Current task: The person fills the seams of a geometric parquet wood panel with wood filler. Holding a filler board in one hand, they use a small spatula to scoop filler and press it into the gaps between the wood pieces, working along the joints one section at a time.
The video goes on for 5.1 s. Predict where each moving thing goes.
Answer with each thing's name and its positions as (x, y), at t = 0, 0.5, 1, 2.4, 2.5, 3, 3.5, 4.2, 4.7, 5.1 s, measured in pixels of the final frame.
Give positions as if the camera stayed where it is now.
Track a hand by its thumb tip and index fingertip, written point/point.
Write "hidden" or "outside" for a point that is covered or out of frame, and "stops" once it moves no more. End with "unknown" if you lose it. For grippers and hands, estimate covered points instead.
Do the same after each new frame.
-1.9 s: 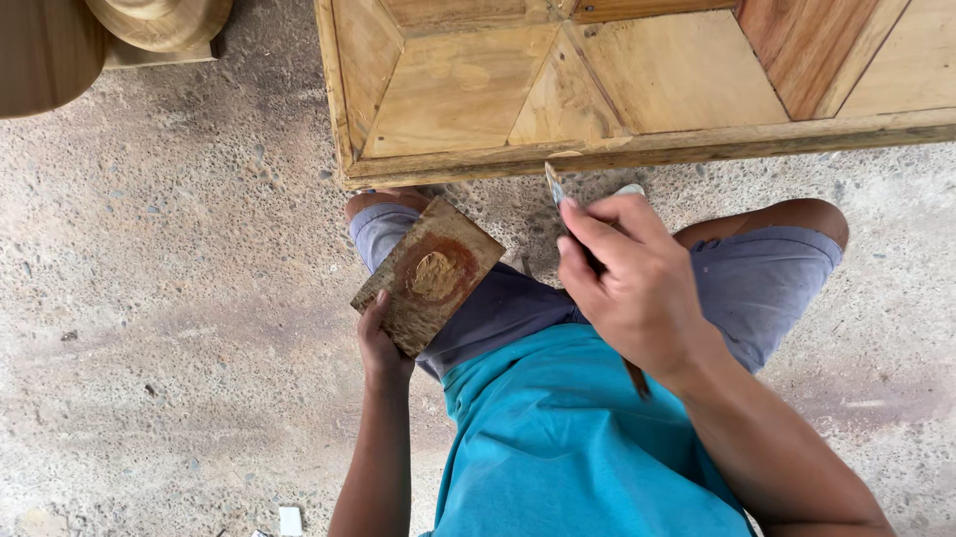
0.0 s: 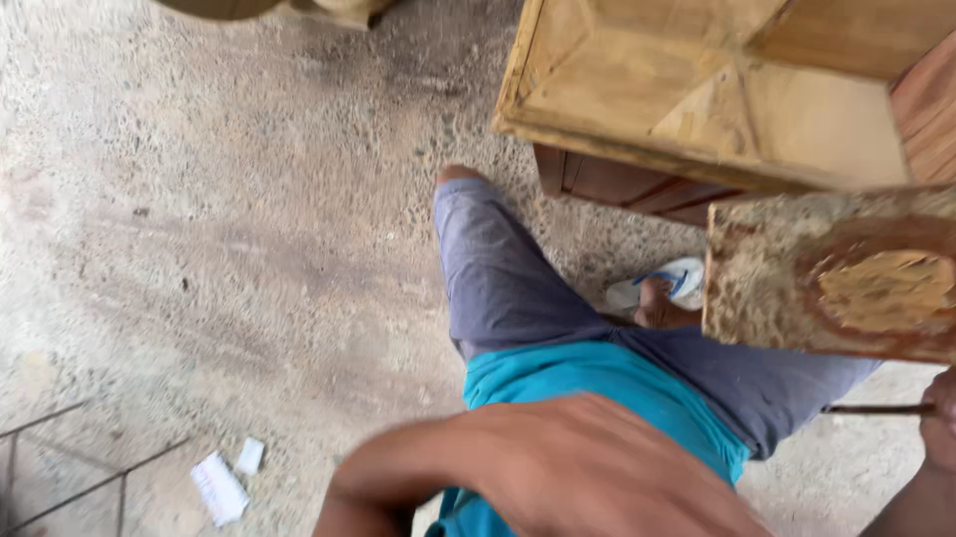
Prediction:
wooden board with filler: (851, 276) (865, 280) (876, 283) (645, 126) (645, 124) (526, 260) (519, 234) stops
thin metal spatula: (904, 409) (922, 396) (938, 385) (803, 205) (801, 190) (844, 218) (880, 68) (896, 54) (871, 63) (903, 62)
left hand: outside/(670, 536) (757, 347)/(772, 335) (606, 171)/(625, 122) (563, 190)/(539, 105) (563, 186)/(542, 98) (458, 276)/(460, 239) (481, 222)/(491, 220) (487, 213)/(496, 214) stops

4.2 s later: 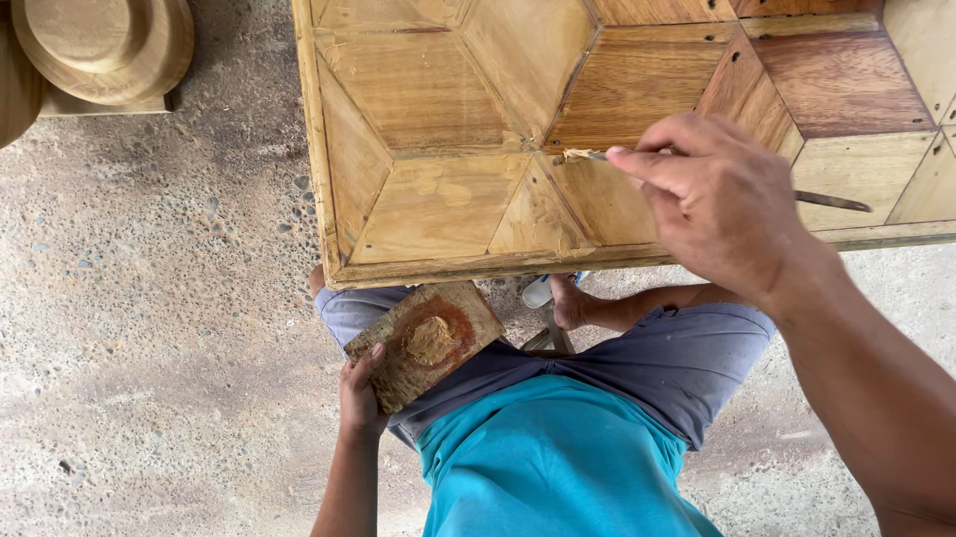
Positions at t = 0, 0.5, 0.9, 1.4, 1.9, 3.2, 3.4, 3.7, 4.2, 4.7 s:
wooden board with filler: (423, 343) (422, 342) (422, 342) (426, 342) (404, 330) (419, 327) stops
thin metal spatula: (687, 172) (670, 176) (696, 171) (716, 205) (623, 222) (592, 211) (595, 208) (586, 212) (601, 209) (656, 216)
left hand: (378, 344)/(389, 334) (377, 344)/(390, 334) (377, 345)/(389, 334) (380, 342)/(394, 327) (360, 316)/(376, 302) stops
right hand: (634, 184)/(607, 174) (623, 183)/(595, 178) (656, 173)/(629, 172) (676, 192)/(654, 171) (595, 202)/(606, 162) (569, 215)/(559, 178) (579, 208)/(564, 173) (564, 209)/(550, 178) (582, 197)/(574, 166) (631, 211)/(625, 184)

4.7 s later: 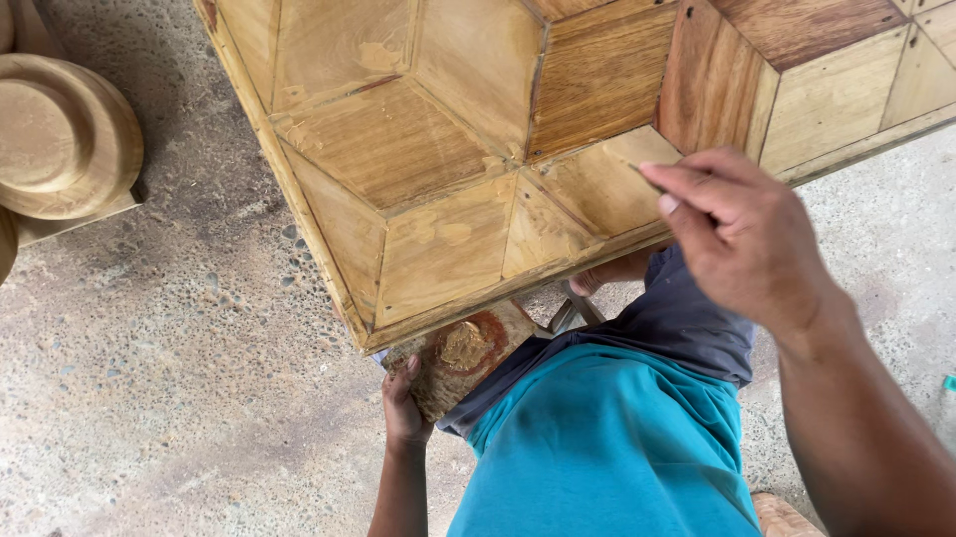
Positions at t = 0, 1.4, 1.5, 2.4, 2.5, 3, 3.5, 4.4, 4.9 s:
wooden board with filler: (463, 355) (465, 347) (466, 348) (462, 351) (462, 350) (464, 349) (461, 350) (479, 365) (484, 358)
thin metal spatula: (687, 201) (769, 122) (766, 131) (651, 205) (638, 212) (662, 212) (707, 190) (738, 192) (757, 185)
left hand: (415, 356)/(424, 336) (417, 352)/(435, 342) (416, 351)/(434, 342) (416, 353)/(433, 342) (417, 352)/(434, 341) (418, 349)/(436, 339) (420, 351)/(435, 339) (441, 378)/(452, 354) (442, 363)/(454, 346)
right hand: (661, 203)/(646, 177) (703, 142)/(673, 141) (708, 151)/(677, 144) (628, 203)/(622, 173) (615, 207)/(605, 179) (635, 195)/(624, 172) (682, 191)/(673, 162) (710, 197)/(695, 168) (722, 190)/(701, 162)

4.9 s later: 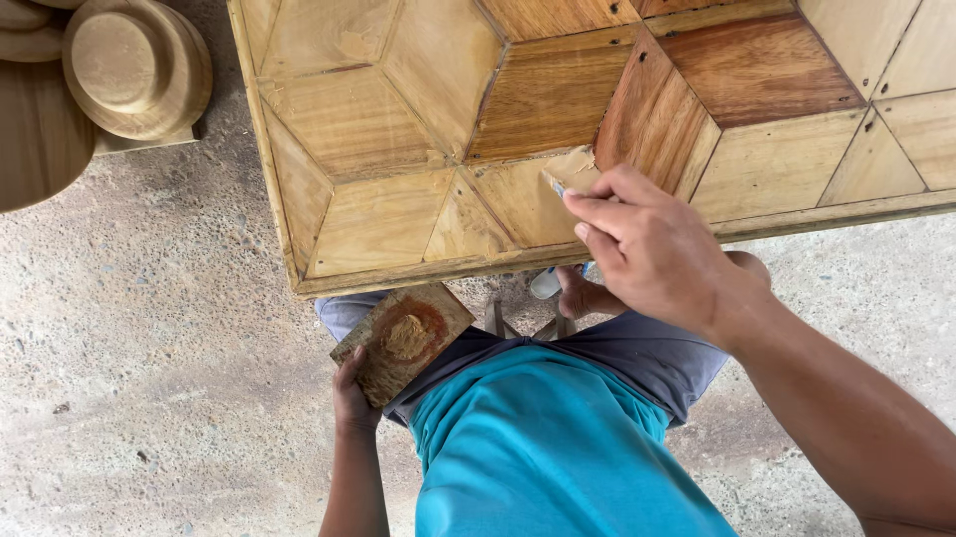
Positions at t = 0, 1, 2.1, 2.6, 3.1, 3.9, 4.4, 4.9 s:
wooden board with filler: (402, 342) (407, 337) (400, 339) (402, 344) (401, 346) (409, 367) stops
thin metal spatula: (612, 231) (656, 233) (643, 245) (698, 237) (719, 180) (776, 114) (752, 83) (741, 102)
left hand: (358, 335)/(380, 325) (366, 331)/(383, 319) (353, 336)/(369, 323) (360, 340)/(378, 329) (360, 345)/(379, 338) (371, 381)/(383, 364) stops
right hand: (580, 228)/(569, 199) (624, 220)/(612, 191) (606, 246)/(593, 217) (672, 231)/(661, 200) (662, 209)/(641, 191) (729, 163)/(690, 179) (698, 133)/(657, 149) (698, 143)/(660, 155)

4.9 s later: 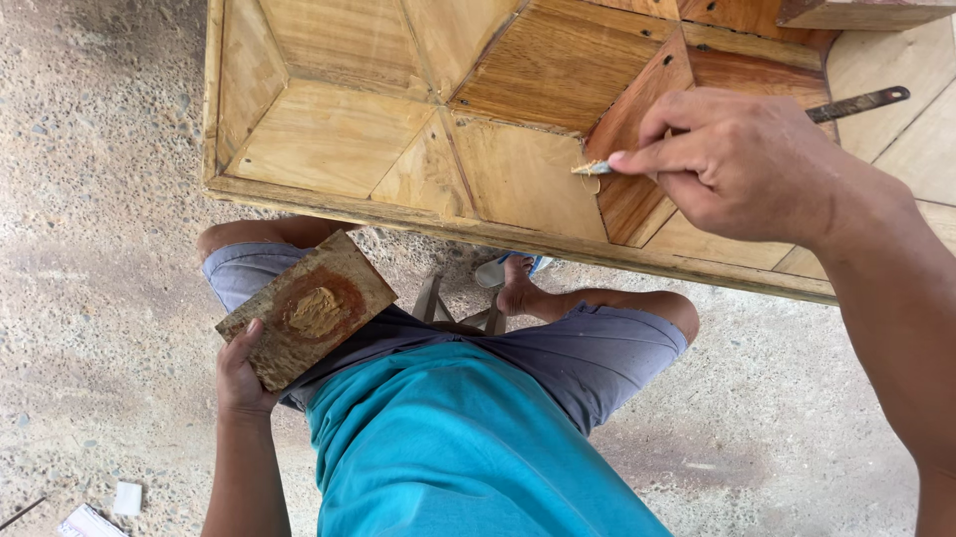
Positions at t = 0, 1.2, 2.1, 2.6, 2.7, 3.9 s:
wooden board with filler: (306, 310) (301, 313) (380, 163) (354, 232) (345, 304) (313, 282)
thin metal spatula: (717, 137) (709, 145) (554, 378) (482, 376) (580, 375) (565, 297)
left hand: (255, 312)/(278, 302) (247, 316)/(271, 300) (294, 244)/(284, 213) (265, 278)/(271, 243) (258, 337)/(262, 296) (263, 278)/(279, 270)
right hand: (662, 168)/(622, 168) (655, 174)/(622, 176) (500, 354)/(491, 322) (449, 353)/(436, 315) (535, 357)/(531, 313) (548, 269)/(547, 237)

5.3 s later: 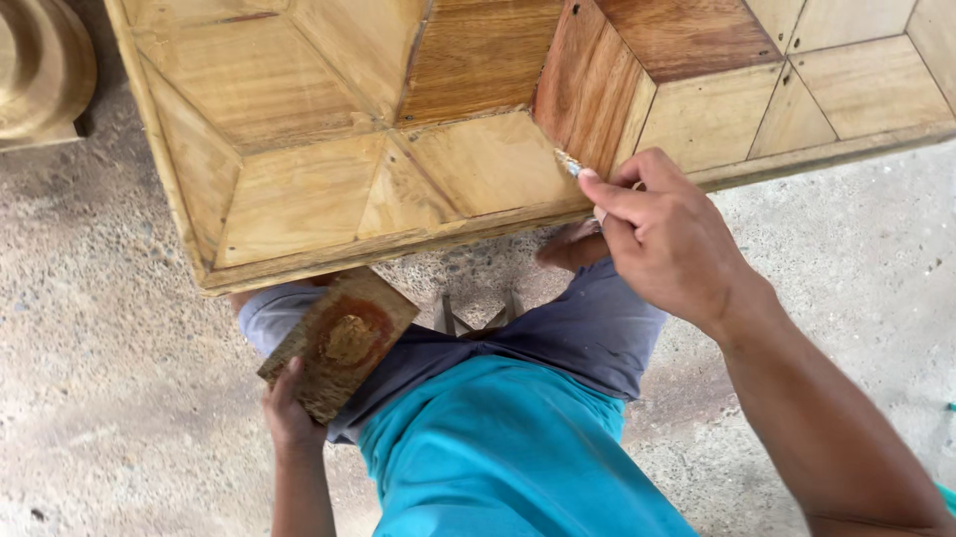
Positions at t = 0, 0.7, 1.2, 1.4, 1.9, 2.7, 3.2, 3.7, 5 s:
wooden board with filler: (339, 343) (358, 349) (353, 351) (355, 351) (356, 351) (352, 351) (351, 352) (351, 352) (364, 426)
thin metal spatula: (627, 209) (724, 82) (726, 89) (737, 73) (707, 62) (734, 93) (717, 75) (721, 77) (654, 351)
left hand: (296, 360)/(301, 339) (317, 363)/(322, 346) (312, 369)/(317, 350) (315, 370)/(320, 351) (315, 367)/(319, 351) (311, 369)/(317, 355) (311, 373)/(316, 356) (312, 372)/(317, 355) (273, 523)/(265, 457)
right hand: (601, 212)/(583, 189) (676, 133)/(641, 155) (677, 143)/(646, 155) (680, 126)/(652, 143) (654, 111)/(628, 138) (688, 139)/(652, 162) (669, 123)/(631, 139) (674, 144)/(642, 167) (628, 368)/(617, 324)

